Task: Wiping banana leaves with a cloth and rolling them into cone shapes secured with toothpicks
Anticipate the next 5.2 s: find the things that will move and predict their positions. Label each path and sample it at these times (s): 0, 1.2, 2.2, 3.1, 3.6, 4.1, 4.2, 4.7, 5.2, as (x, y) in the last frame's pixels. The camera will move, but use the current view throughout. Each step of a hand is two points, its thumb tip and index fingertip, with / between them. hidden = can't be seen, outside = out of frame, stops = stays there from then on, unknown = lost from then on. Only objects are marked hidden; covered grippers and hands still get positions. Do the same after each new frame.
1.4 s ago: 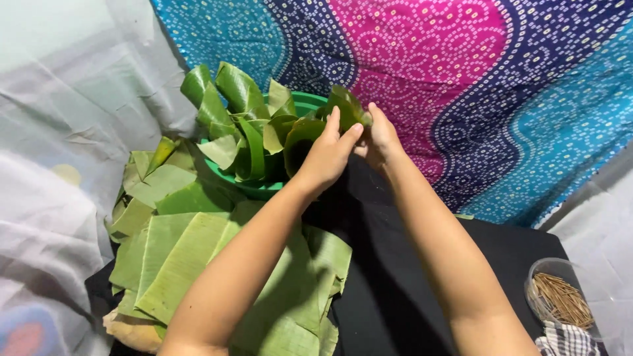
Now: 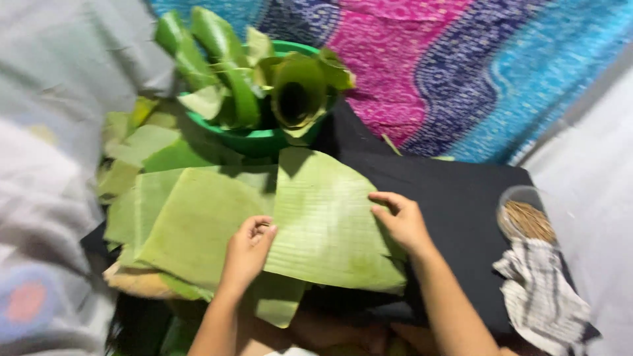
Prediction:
banana leaf piece with curved edge: (329, 225) (399, 242) (408, 252) (406, 241) (400, 245) (399, 243) (400, 246) (421, 254) (414, 240)
white checkered cloth: (539, 295) (490, 251) (402, 208) (407, 248) (512, 274) (538, 285) stops
left hand: (273, 231)/(271, 223) (352, 270)/(348, 234) (350, 277)/(347, 235) (342, 273)/(342, 236) (347, 275)/(343, 232) (356, 304)/(361, 273) (357, 310)/(363, 277) (344, 281)/(358, 267) (351, 234)/(353, 224)
right hand: (376, 213)/(370, 198) (492, 253)/(506, 231) (355, 198)/(359, 182) (360, 250)/(363, 226) (484, 274)/(475, 246) (453, 287)/(471, 289) (448, 295)/(467, 298) (465, 293)/(464, 301) (455, 250)/(458, 218)

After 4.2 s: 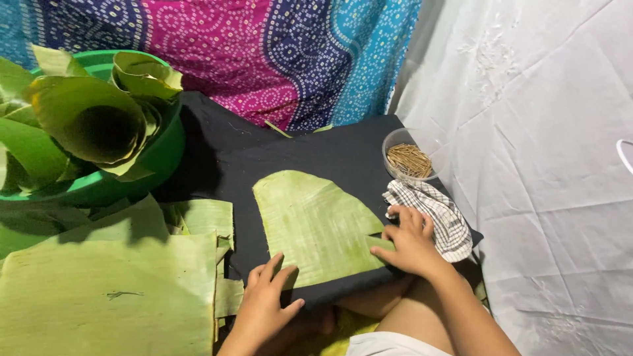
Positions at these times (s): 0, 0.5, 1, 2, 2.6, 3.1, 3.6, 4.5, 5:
banana leaf piece with curved edge: (315, 227) (329, 235) (317, 225) (305, 197) (297, 179) (301, 209) (296, 218) (287, 198) (293, 197)
white checkered cloth: (433, 218) (433, 218) (433, 218) (420, 206) (303, 206) (298, 187) (303, 150) (330, 199) (358, 233)
left hand: (297, 305)/(293, 270) (272, 286)/(282, 265) (260, 237)/(260, 225) (296, 252)/(261, 223) (295, 260)/(262, 232) (303, 261)/(268, 233) (302, 261)/(269, 235) (301, 256)/(266, 231) (299, 255)/(264, 231)
right hand: (374, 252)/(389, 246) (378, 254)/(381, 260) (363, 212)/(358, 181) (418, 222)/(406, 194) (267, 218)/(256, 202) (268, 199)/(269, 179) (283, 155)/(285, 136) (303, 209)/(300, 182) (343, 245)/(327, 218)

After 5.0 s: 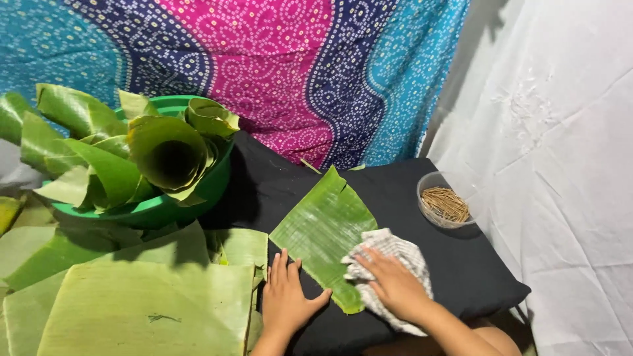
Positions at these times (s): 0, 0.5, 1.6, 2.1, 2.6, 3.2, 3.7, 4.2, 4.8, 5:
banana leaf piece with curved edge: (324, 232) (336, 238) (372, 243) (345, 263) (351, 255) (351, 255) (342, 270) (334, 269) (350, 283) (344, 282)
white checkered cloth: (391, 275) (464, 269) (463, 280) stops
left hand: (328, 292)/(295, 264) (362, 330)/(348, 288) (323, 281)/(321, 259) (314, 298)/(315, 282) (342, 306)/(329, 281) (293, 295)/(288, 272) (298, 307)/(302, 279) (295, 303)/(294, 279) (303, 307)/(293, 278) (309, 305)/(302, 281)
right hand: (373, 285)/(358, 256) (439, 272)/(430, 251) (416, 224)/(410, 219) (365, 287)/(366, 254) (373, 302)/(398, 265) (412, 281)/(432, 231) (384, 251)/(379, 237) (404, 237)/(392, 247) (380, 254)/(383, 255) (359, 274)/(363, 255)

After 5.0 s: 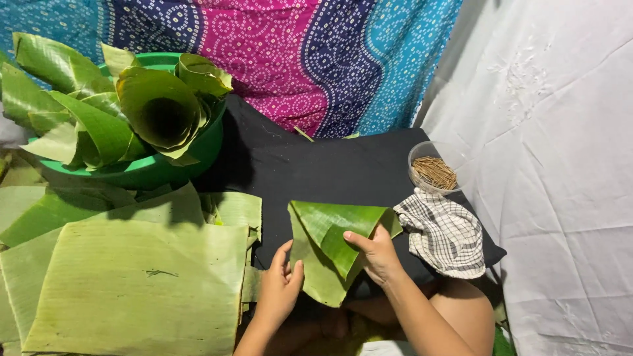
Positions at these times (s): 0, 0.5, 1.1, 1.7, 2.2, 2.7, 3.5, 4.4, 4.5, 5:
banana leaf piece with curved edge: (334, 245) (341, 247) (329, 252) (353, 253) (343, 258) (339, 274) (340, 260) (345, 248) (353, 244) (357, 232)
left hand: (300, 266)/(293, 244) (300, 272)/(296, 257) (276, 261)/(284, 267) (323, 284)/(331, 235) (316, 297)/(324, 247) (324, 323)/(340, 289) (328, 298)/(342, 266) (313, 262)/(331, 279) (325, 268)/(338, 277) (325, 250)/(345, 252)
right hand: (349, 237)/(353, 220) (352, 233)/(362, 219) (366, 251)/(355, 238) (358, 275)/(356, 276) (367, 257)/(353, 259) (355, 285)/(353, 289) (350, 289)/(342, 276) (365, 264)/(361, 244) (374, 257)/(370, 238) (370, 250)/(366, 235)

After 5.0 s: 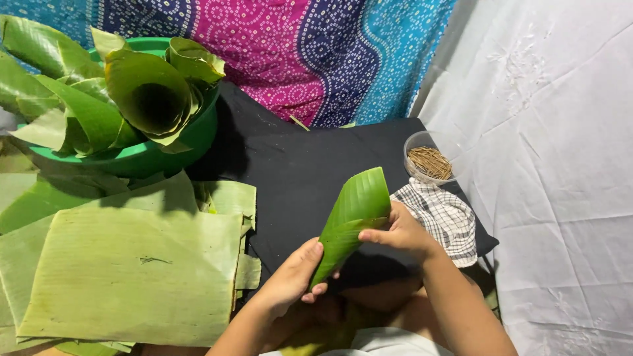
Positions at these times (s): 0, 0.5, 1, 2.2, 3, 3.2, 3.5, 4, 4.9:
banana leaf piece with curved edge: (351, 222) (352, 226) (337, 223) (346, 234) (358, 222) (356, 226) (355, 226) (359, 190) (378, 140)
left hand: (319, 240)/(339, 242) (324, 231)/(346, 249) (343, 279)/(344, 257) (328, 279)/(333, 268) (335, 241)/(350, 256) (338, 238)/(352, 252) (336, 259)/(349, 250) (345, 239)/(353, 230) (381, 177)/(379, 166)
right hand: (364, 241)/(361, 226) (365, 244)/(363, 218) (353, 230)/(355, 220) (378, 225)/(367, 239) (385, 199)/(374, 205) (368, 230)/(364, 219) (372, 233)/(372, 213) (421, 181)/(419, 171) (415, 167)/(412, 164)

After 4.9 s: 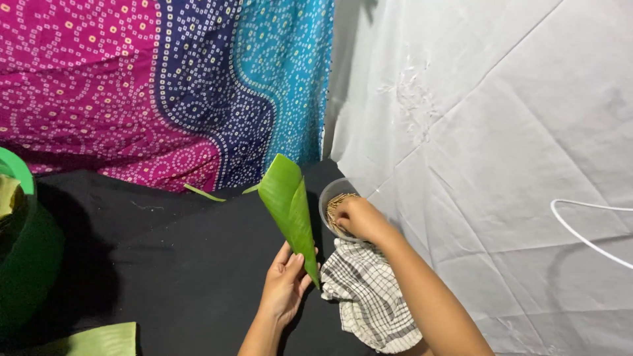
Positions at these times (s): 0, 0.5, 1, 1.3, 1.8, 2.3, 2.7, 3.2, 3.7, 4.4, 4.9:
banana leaf piece with curved edge: (290, 208) (271, 203) (268, 204) (270, 205) (284, 207) (291, 213) stops
wooden toothpick: hidden (292, 228) (289, 234) (289, 234) (291, 239) (293, 243) stops
left hand: (301, 257)/(299, 237) (289, 254)/(281, 232) (283, 256)/(281, 237) (284, 257)/(285, 240) (285, 261)/(288, 242) (287, 262)/(290, 245) (283, 261)/(283, 243) (282, 260)/(285, 242) (280, 258)/(284, 240) (282, 258)/(282, 241) (284, 263)/(287, 246)
right hand: (342, 222)/(338, 220) (300, 229)/(298, 222) (296, 235)/(294, 231) (296, 235)/(294, 231) (297, 238)/(295, 235) (300, 241)/(300, 240) stops

